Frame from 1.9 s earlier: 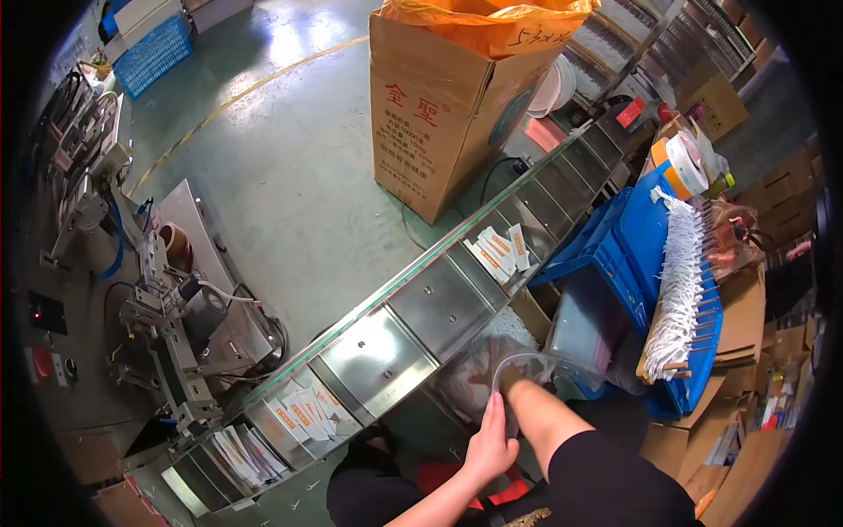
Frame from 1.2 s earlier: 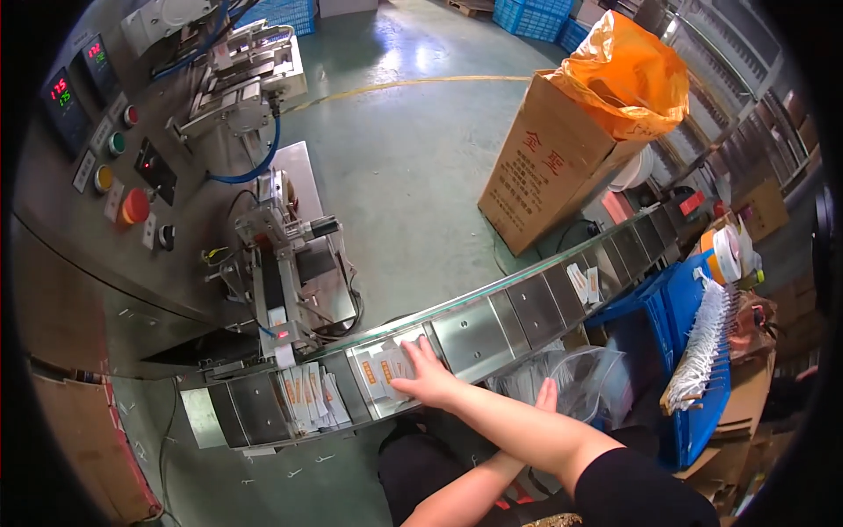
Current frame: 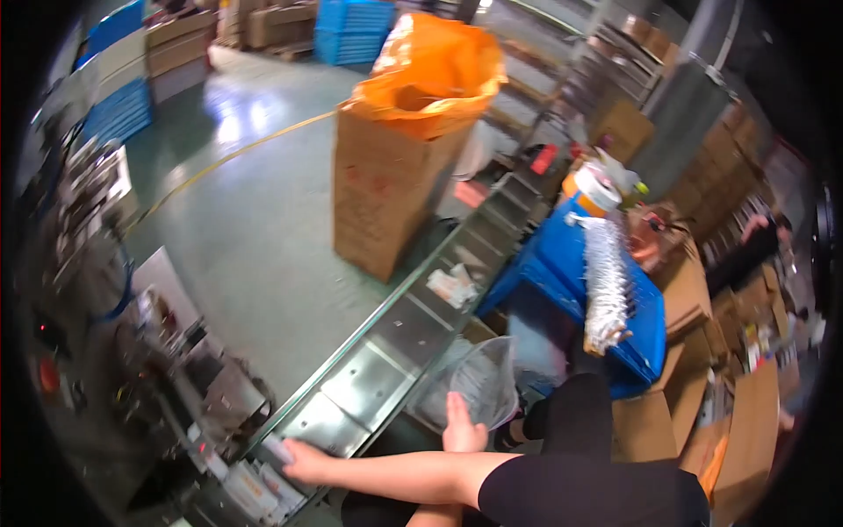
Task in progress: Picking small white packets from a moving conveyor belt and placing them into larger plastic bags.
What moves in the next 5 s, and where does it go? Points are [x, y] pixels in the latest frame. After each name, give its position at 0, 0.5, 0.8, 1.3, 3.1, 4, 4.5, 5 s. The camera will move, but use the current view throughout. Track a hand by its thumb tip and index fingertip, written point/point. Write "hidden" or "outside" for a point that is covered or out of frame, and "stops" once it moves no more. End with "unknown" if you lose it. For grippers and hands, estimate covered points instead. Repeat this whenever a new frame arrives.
clear plastic zip bag: [470, 386] [470, 388] [476, 391] [486, 383] [490, 512] [457, 466] hidden hidden
bunch of white packets with orange labels: [278, 451] [457, 389] [459, 395] hidden hidden hidden hidden hidden
left hand: [481, 423]/[456, 392] [478, 423]/[449, 395] [485, 426]/[460, 394] [474, 407]/[478, 368] outside outside [503, 376]/[486, 373] [473, 371]/[466, 363]
right hand: [283, 467]/[282, 446] [459, 402]/[459, 386] [454, 404]/[462, 376] [518, 402]/[516, 393] [517, 401]/[511, 369] [453, 445]/[439, 419] [501, 414]/[499, 401] [588, 424]/[591, 415]

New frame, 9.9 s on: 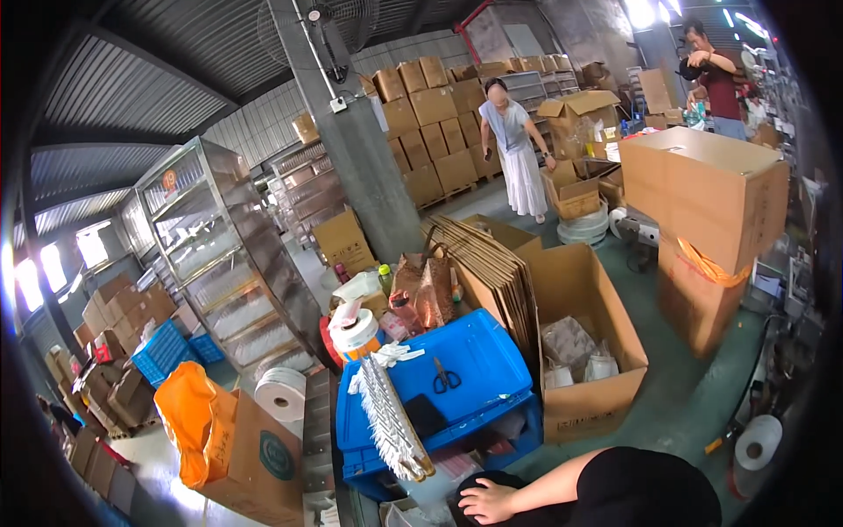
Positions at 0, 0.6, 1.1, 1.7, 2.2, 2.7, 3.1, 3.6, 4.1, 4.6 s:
clear plastic zip bag: [406, 515] [406, 515] outside [436, 519] [427, 516] [437, 504] [452, 483] [423, 521] [429, 513] outside
left hand: outside outside outside outside/[446, 523] outside outside/[448, 525] [469, 513]/[472, 506] outside outside outside
right hand: [479, 519]/[471, 512] [480, 517]/[471, 510] outside outside outside outside outside outside outside outside

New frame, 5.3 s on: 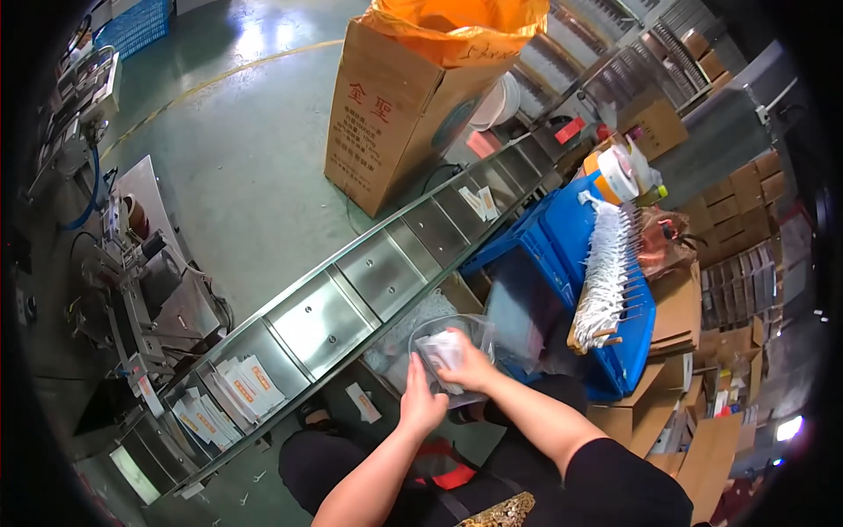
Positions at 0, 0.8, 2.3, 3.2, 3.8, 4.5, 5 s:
clear plastic zip bag: [441, 356] [446, 378] [462, 386] [466, 362] [479, 345] [486, 347] [477, 361]
single white packet: [362, 402] [362, 402] hidden [383, 372] hidden hidden hidden
left hand: [442, 395]/[413, 354] [386, 431]/[374, 417] [354, 442]/[347, 439] [384, 387]/[382, 385] [369, 358]/[358, 344] [438, 365]/[413, 361] [437, 406]/[433, 391]
right hand: [443, 370]/[453, 329] [462, 375]/[465, 350] [513, 359]/[511, 346] [521, 359]/[515, 345] [527, 358]/[521, 345] [508, 357]/[504, 341] [535, 340]/[533, 323]

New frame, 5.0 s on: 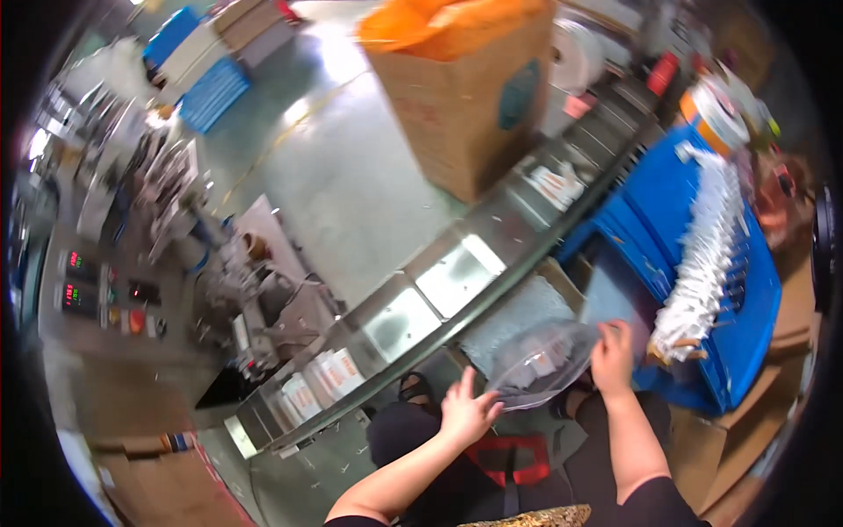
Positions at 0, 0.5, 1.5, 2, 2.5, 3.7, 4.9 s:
clear plastic zip bag: [540, 362] [554, 355] [502, 371] [529, 360] [537, 363] [543, 361] [528, 359]
bunch of white packets with orange labels: [337, 373] [346, 373] [525, 354] [548, 352] hidden hidden hidden
bunch of white packets with orange labels: [556, 184] [556, 184] [556, 184] [556, 184] [553, 192] [543, 190] [523, 356]
left hand: [497, 405]/[497, 389] [532, 390]/[528, 363] [513, 398]/[495, 357] [533, 417]/[523, 375] [539, 408]/[530, 366] [538, 410]/[534, 368] [502, 392]/[489, 360]
right hand: [607, 342]/[604, 322] [347, 369]/[358, 344] [533, 371]/[529, 353] [542, 356]/[548, 346] [560, 181]/[567, 166] [534, 208]/[546, 197] [517, 368]/[524, 336]

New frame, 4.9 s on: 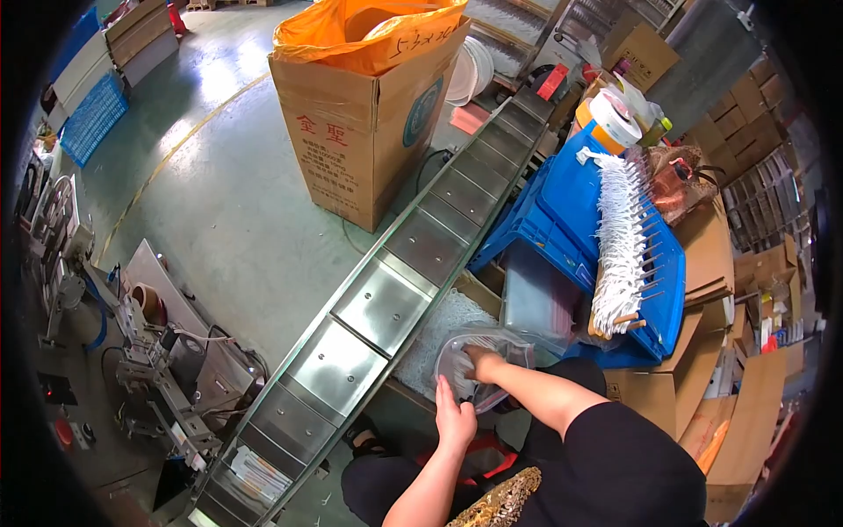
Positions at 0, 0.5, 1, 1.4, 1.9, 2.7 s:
left hand: [466, 403]/[441, 376] [483, 411]/[462, 379] [491, 415]/[472, 381] [492, 412]/[473, 376] [463, 408]/[453, 379] [445, 462]/[426, 444]
right hand: [463, 376]/[460, 345] [470, 359]/[473, 341] [461, 195]/[472, 193] [447, 190]/[452, 200] [534, 377]/[538, 353] [543, 394]/[531, 381]

